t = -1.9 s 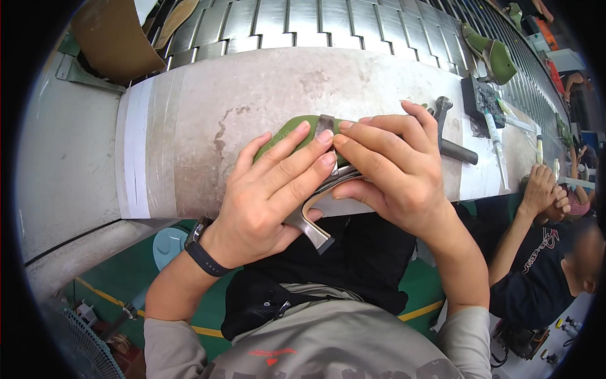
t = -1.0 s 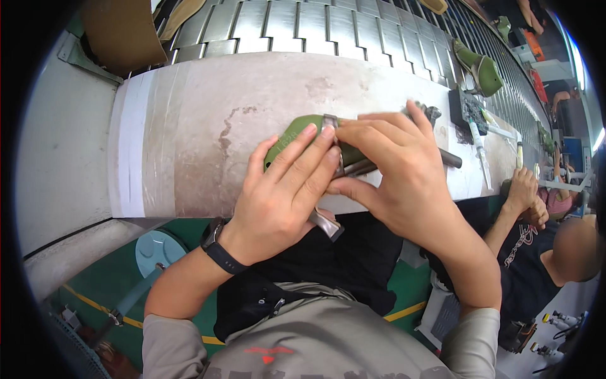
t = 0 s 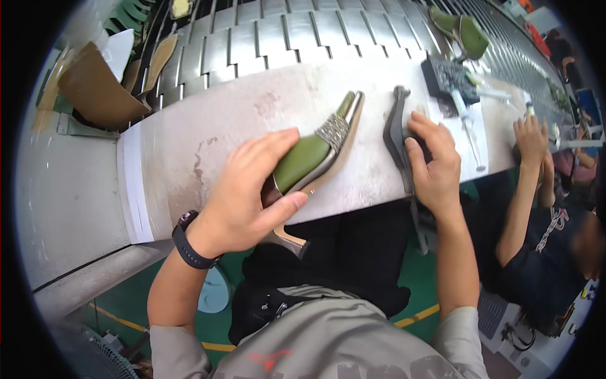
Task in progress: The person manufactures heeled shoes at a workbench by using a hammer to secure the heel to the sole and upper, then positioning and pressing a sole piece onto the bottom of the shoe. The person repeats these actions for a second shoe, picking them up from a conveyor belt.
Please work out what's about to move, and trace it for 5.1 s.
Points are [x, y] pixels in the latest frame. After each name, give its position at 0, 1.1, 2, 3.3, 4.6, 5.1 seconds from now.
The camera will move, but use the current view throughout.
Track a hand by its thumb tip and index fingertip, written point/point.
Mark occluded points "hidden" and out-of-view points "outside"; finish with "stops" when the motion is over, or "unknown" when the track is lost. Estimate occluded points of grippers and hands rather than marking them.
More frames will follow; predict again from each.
silver-heeled sandal on green last: [301, 169] [298, 156] [288, 165] [273, 167] [253, 176] [265, 187]
cobbler's hammer: [398, 137] [435, 141] [395, 157] [382, 120] [265, 275] [366, 200]
left hand: [293, 191]/[297, 127] [313, 169]/[313, 112] [317, 192]/[309, 109] [304, 193]/[299, 112] [252, 186]/[256, 144] [273, 208]/[269, 145]
right hand: [404, 143]/[411, 116] [397, 154]/[392, 119] [360, 172]/[360, 139] [353, 137]/[348, 115] [256, 263]/[247, 236] [339, 196]/[333, 178]

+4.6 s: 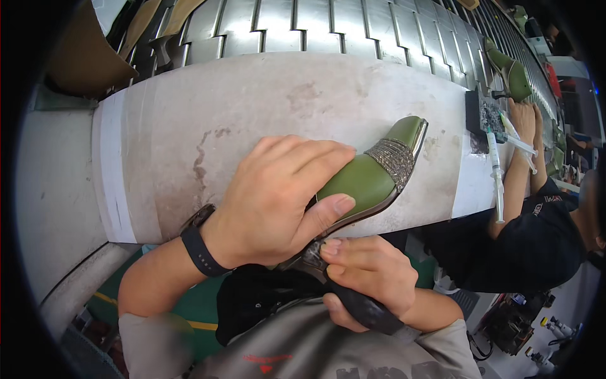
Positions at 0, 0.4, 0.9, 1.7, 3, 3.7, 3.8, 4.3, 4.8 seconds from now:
silver-heeled sandal on green last: [336, 188] [342, 199] [395, 332] [305, 296] [260, 181] [266, 182] [264, 180] [268, 175] [270, 176]
cobbler's hammer: [365, 305] [445, 227] [480, 248] outside [396, 289] [338, 365] [351, 352] [400, 261] [368, 158]
left hand: [335, 199]/[344, 149] [342, 221]/[360, 154] [417, 315]/[570, 227] [357, 332]/[364, 364] [284, 250]/[288, 240] [286, 252]/[288, 239] [289, 252]/[289, 238] [292, 263]/[294, 248] [297, 274]/[299, 256]
right hand: [325, 285]/[333, 261] [411, 218]/[408, 199] [458, 220]/[453, 193] outside [342, 288]/[341, 260] [303, 342]/[295, 326] [315, 350]/[308, 327] [352, 273]/[349, 233] [338, 171]/[332, 146]

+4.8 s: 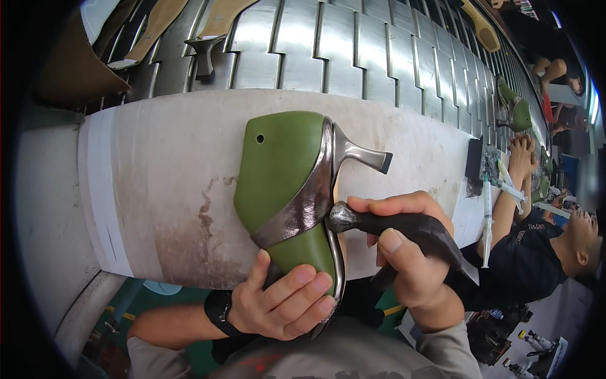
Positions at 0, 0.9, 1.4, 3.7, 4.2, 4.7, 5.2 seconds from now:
silver-heeled sandal on green last: [295, 213] [285, 218] [284, 223] [300, 320] [302, 317] stops
cobbler's hammer: [412, 229] [407, 176] [456, 325] [387, 217] stops
left hand: [318, 304]/[328, 293] [303, 281]/[314, 276] [310, 280]/[308, 277] [328, 312]/[314, 284] [327, 313]/[316, 281] [326, 308]/[315, 281] [325, 305]/[313, 281]
right hand: [382, 233]/[375, 206] [376, 193]/[353, 180] [416, 323]/[423, 292] [330, 318]/[327, 304] [329, 311]/[326, 301] [328, 314]/[328, 302] [326, 314]/[332, 303]

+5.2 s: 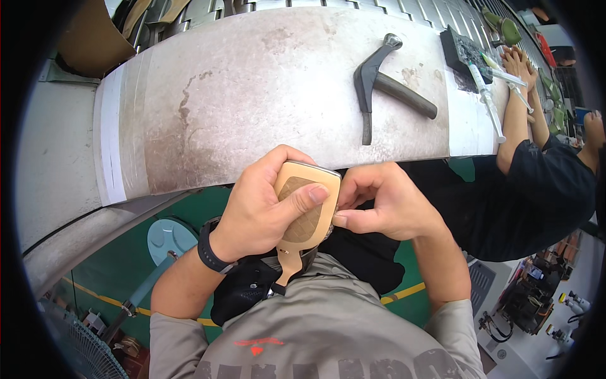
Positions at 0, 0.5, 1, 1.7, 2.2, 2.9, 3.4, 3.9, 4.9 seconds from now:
silver-heeled sandal on green last: [303, 216] [300, 218] [299, 216] [290, 225] [292, 224] [292, 223] [292, 224] [285, 228] [395, 19]
cobbler's hammer: [371, 81] [371, 81] [371, 81] [427, 162] [395, 271] [386, 276] [378, 285] [413, 174] [399, 86]
left hand: [326, 186]/[313, 170] [321, 184]/[312, 169] [319, 186]/[310, 169] [310, 199]/[314, 177] [312, 194]/[312, 180] [314, 193]/[312, 181] [317, 195]/[312, 187] [308, 199]/[305, 180] [255, 134]/[248, 108]
right hand: [335, 217]/[342, 208] [337, 216]/[338, 206] [339, 210]/[344, 195] [402, 171]/[415, 156] [363, 248]/[364, 225] [355, 249]/[354, 227] [354, 256]/[345, 232] [404, 151]/[399, 121] [434, 50]/[404, 33]

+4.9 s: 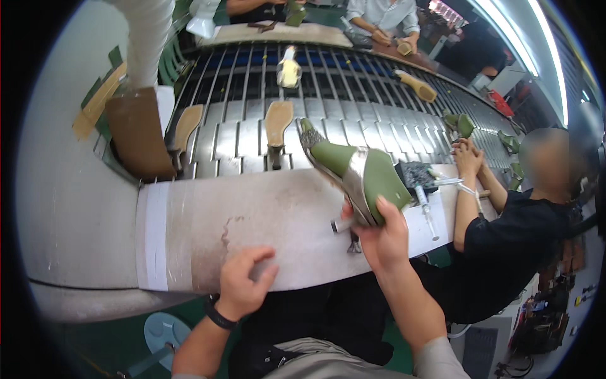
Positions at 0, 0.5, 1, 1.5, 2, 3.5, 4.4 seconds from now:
silver-heeled sandal on green last: [358, 175] [365, 127] stops
tan sole with heel: [186, 131] [186, 131] [186, 131] [186, 131] [186, 131] [186, 131] [255, 171]
left hand: [274, 261]/[270, 244] [301, 294]/[298, 283] [322, 327]/[325, 314] [238, 308]/[238, 307] [237, 323]/[236, 323] [217, 214]/[191, 180] [217, 131]/[211, 113]
right hand: [381, 196]/[364, 183] [328, 184]/[349, 157] [272, 351]/[244, 325] [390, 304]/[389, 304] [368, 320]/[365, 323] [345, 312]/[347, 299] [254, 179]/[253, 186]

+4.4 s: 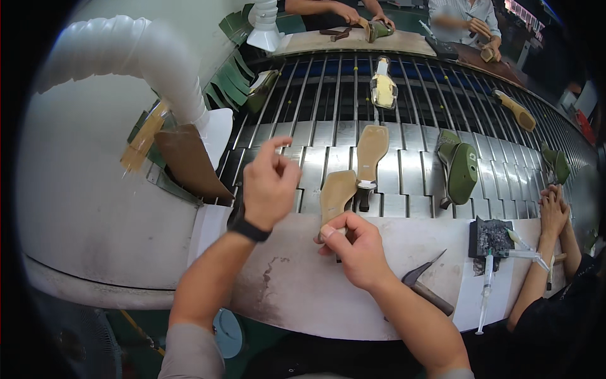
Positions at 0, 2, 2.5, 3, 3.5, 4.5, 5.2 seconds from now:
tan sole with heel: [335, 201] [379, 230] [363, 245] [362, 252] [360, 331] [324, 334] [310, 339]
soleless sandal upper on green last: [261, 88] [261, 88] [261, 88] [315, 210] [342, 226] [358, 261] [350, 279]
left hand: [293, 164]/[288, 142] outside [284, 279]/[274, 218] [230, 251]/[210, 191] [225, 269]/[216, 203] [161, 306]/[253, 301] [209, 364]/[243, 306]
right hand: [325, 228]/[324, 231] [337, 308]/[342, 293] [319, 295]/[326, 309] [337, 319]/[344, 311] [350, 354]/[347, 344] [276, 362]/[264, 353] [262, 363]/[253, 352]

